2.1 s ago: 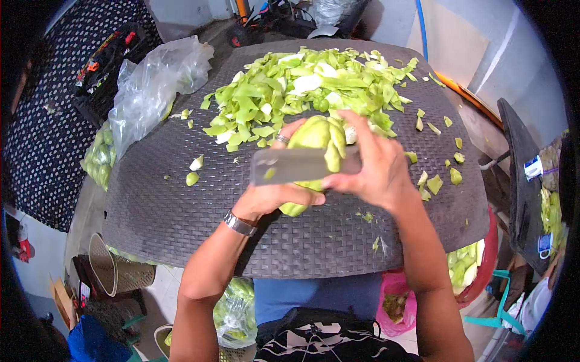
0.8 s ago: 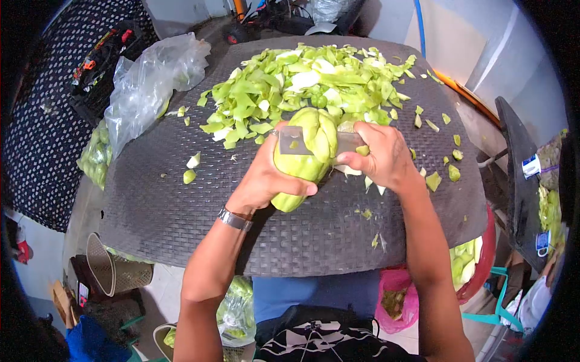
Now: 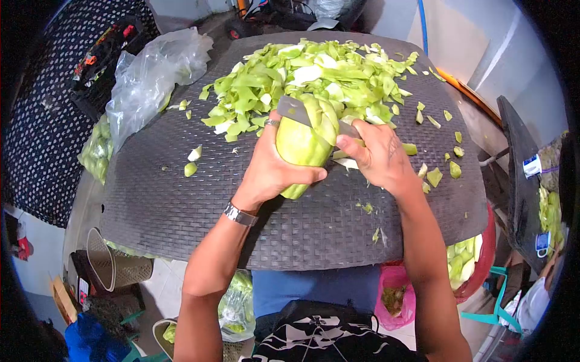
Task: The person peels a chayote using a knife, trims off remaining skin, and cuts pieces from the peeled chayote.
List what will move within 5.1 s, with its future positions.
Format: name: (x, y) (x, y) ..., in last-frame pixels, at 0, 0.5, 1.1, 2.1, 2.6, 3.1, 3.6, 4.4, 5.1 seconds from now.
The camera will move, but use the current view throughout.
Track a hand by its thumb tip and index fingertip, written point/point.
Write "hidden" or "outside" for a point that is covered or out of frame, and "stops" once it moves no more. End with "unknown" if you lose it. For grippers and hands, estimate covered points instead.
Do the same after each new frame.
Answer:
large green chayote: (305, 147) (304, 157) (312, 164) (312, 145) (314, 155) (302, 143) (313, 148) (287, 135) (277, 135)
broad knife with black handle: (317, 119) (324, 127) (345, 108) (303, 175) (319, 139) (330, 132) (342, 114) (387, 101) (396, 132)
left hand: (324, 177)/(301, 115) (312, 189)/(317, 126) (322, 194)/(321, 137) (331, 179)/(309, 129) (326, 178)/(303, 131) (322, 171)/(296, 124) (335, 176)/(301, 121) (251, 110)/(301, 109) (253, 111)/(287, 109)
right hand: (332, 144)/(360, 143) (340, 147)/(364, 138) (360, 122)/(375, 138) (322, 194)/(354, 158) (340, 153)/(371, 161) (342, 146)/(370, 152) (360, 126)/(383, 147) (400, 91)/(376, 128) (406, 143)/(416, 155)

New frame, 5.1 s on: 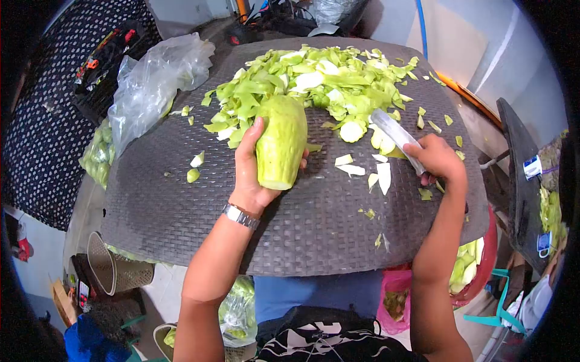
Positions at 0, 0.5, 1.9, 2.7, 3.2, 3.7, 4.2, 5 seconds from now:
large green chayote: (280, 142) (299, 149) (333, 169) (313, 137) (321, 157) (308, 145) (309, 146) (317, 151)
broad knife with black handle: (397, 138) (365, 112) (341, 123) (360, 102) (365, 92) (296, 176) (314, 159) (320, 158)
left hand: (256, 118)/(290, 116) (318, 170)/(310, 133) (343, 206)/(329, 145) (233, 118)/(308, 116) (312, 148)/(328, 140) (285, 134)/(315, 132) (274, 137)/(311, 137) (282, 145)/(326, 143)
right hand: (407, 148)/(417, 161) (389, 134)/(387, 114) (354, 139)/(381, 141) (350, 146)/(359, 158) (351, 132)/(361, 144) (312, 198)/(352, 164) (328, 181)/(361, 156) (334, 174)/(365, 151)

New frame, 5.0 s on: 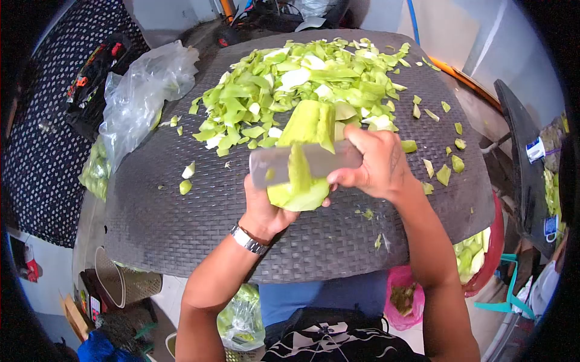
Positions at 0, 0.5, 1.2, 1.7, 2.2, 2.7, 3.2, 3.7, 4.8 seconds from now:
large green chayote: (303, 156) (305, 158) (312, 167) (294, 142) (290, 149) (289, 151) (297, 163) (279, 152) (283, 150)
broad knife with black handle: (307, 162) (331, 130) (326, 118) (320, 109) (279, 195) (293, 165) (323, 133) (351, 87) (275, 188)
left hand: (264, 153)/(313, 145) (268, 142)/(323, 141) (279, 146)/(329, 149) (255, 128)/(293, 122) (264, 136)/(302, 132) (251, 139)/(294, 137) (268, 146)/(315, 145) (223, 136)/(292, 123) (260, 135)/(289, 130)
right hand: (323, 179)/(356, 149) (343, 148)/(373, 132) (343, 129)/(371, 130) (342, 126)/(370, 142) (297, 213)/(335, 172) (305, 187)/(346, 160) (333, 155)/(364, 137) (365, 107)/(389, 133) (291, 209)/(330, 172)

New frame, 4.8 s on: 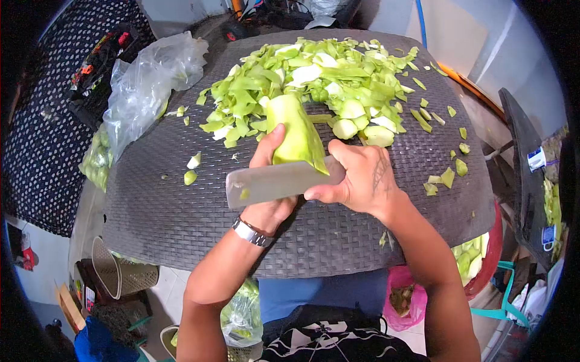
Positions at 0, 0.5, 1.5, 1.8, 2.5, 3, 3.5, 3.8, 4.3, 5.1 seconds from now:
large green chayote: (295, 143) (296, 142) (292, 193) (297, 224) (296, 258) (290, 246) (296, 275) (297, 276) (299, 276) (311, 281)
broad knife with black handle: (285, 181) (299, 166) (283, 267) (305, 264) (331, 178) (343, 203) (279, 332) (303, 309) (306, 317) (325, 284)
left hand: (275, 126)/(301, 124) (263, 127)/(303, 123) (260, 198)/(310, 175) (256, 225)/(302, 198) (248, 243)/(317, 228) (252, 230)/(296, 217) (264, 263)/(317, 248) (266, 266)/(314, 249) (267, 286)/(316, 251) (252, 285)/(304, 262)
right hand: (302, 202)/(340, 167) (314, 185)/(354, 165) (306, 283)/(348, 223) (324, 286)/(370, 236) (349, 202)/(380, 198) (366, 243)/(396, 235) (297, 348)/(344, 303) (316, 334)/(362, 290) (326, 338)/(363, 288) (344, 309)/(382, 271)

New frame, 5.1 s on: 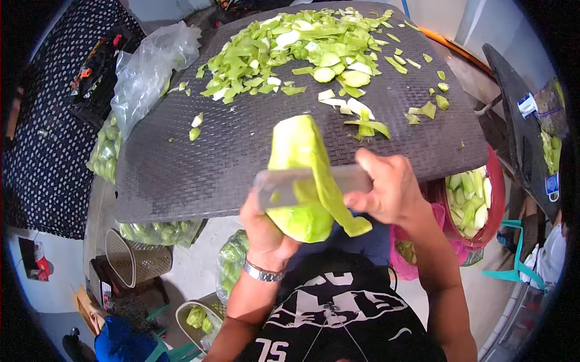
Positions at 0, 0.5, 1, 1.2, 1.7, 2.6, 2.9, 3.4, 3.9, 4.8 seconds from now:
large green chayote: (299, 179) (299, 187) (283, 175) (278, 169) (281, 170) (274, 178) (275, 179) (272, 177) (284, 180) (295, 186)
broad knife with black handle: (314, 186) (323, 97) (321, 80) (277, 218) (285, 222) (444, 58) (330, 119) (271, 234) (499, 114) (283, 254)
left hand: (246, 184)/(291, 163) (256, 187)/(316, 159) (242, 161)/(283, 147) (249, 160)/(292, 150) (251, 157)/(283, 146) (235, 163)/(280, 146) (234, 162)/(283, 150) (244, 166)/(271, 155) (239, 162)/(278, 150) (268, 172)/(308, 162)
right hand: (334, 205)/(369, 175) (347, 130)/(357, 129) (333, 95)/(369, 127) (296, 240)/(340, 200) (305, 244)/(349, 202) (435, 100)/(405, 146) (359, 147)/(361, 194) (296, 249)/(342, 208) (461, 136)/(415, 161) (308, 276)/(347, 222)

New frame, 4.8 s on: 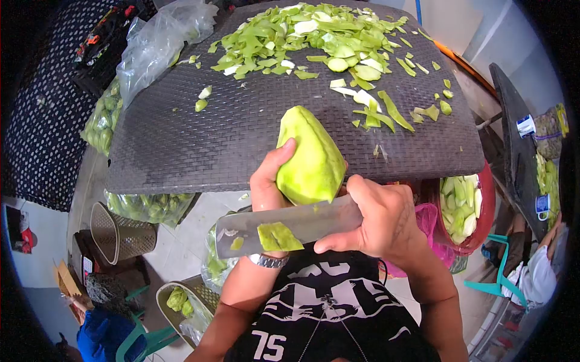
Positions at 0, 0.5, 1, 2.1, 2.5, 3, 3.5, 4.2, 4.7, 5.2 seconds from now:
large green chayote: (309, 158) (302, 158) (312, 161) (323, 179) (321, 150) (315, 133) (307, 119) (307, 128) (327, 159) (314, 157)
broad knife with black handle: (290, 227) (319, 209) (324, 207) (319, 187) (317, 139) (315, 111) (342, 64) (292, 140) (317, 146) (381, 47)
left hand: (285, 140)/(323, 138) (272, 140)/(317, 135) (288, 150)/(327, 142) (279, 150)/(321, 147) (296, 137)/(335, 130) (268, 105)/(310, 102) (270, 92)/(311, 90) (323, 154)/(298, 104) (334, 193)/(320, 128) (307, 166)/(313, 138)
right hand: (315, 252)/(356, 199) (337, 232)/(373, 190) (344, 226)/(381, 183) (345, 202)/(377, 168) (345, 152)/(374, 136) (340, 122)/(367, 109) (365, 77)/(380, 98) (321, 156)/(358, 128) (348, 158)/(386, 131) (393, 65)/(398, 104)

